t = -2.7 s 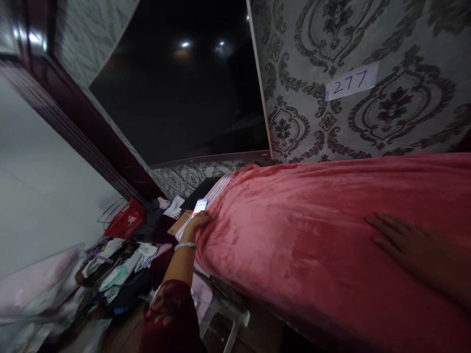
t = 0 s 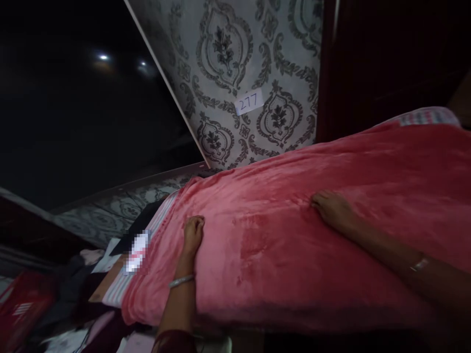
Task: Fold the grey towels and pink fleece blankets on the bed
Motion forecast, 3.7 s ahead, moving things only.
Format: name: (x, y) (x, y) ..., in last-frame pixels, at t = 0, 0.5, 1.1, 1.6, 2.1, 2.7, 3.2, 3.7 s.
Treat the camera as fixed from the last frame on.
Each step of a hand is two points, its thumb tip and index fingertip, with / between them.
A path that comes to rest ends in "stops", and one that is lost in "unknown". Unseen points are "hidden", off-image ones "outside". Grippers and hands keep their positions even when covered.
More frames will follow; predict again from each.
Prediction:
pink fleece blanket: (309, 221) (306, 225) (300, 224) (303, 226) (299, 224) (301, 225) (300, 224) (310, 227)
left hand: (201, 222)/(203, 225) (194, 220)/(198, 221) (193, 220)/(197, 218) (198, 221)/(200, 219) (166, 234)/(167, 232) (158, 230)/(163, 223) (177, 240)/(182, 234) (159, 232)/(164, 230)

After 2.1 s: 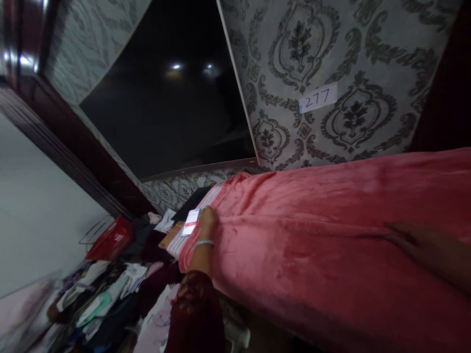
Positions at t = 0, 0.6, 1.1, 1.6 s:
pink fleece blanket: (361, 240) (365, 240) (364, 240) (380, 245)
left hand: (213, 212)/(214, 211) (208, 207)/(211, 202) (222, 219)/(226, 216) (211, 208)/(213, 208)

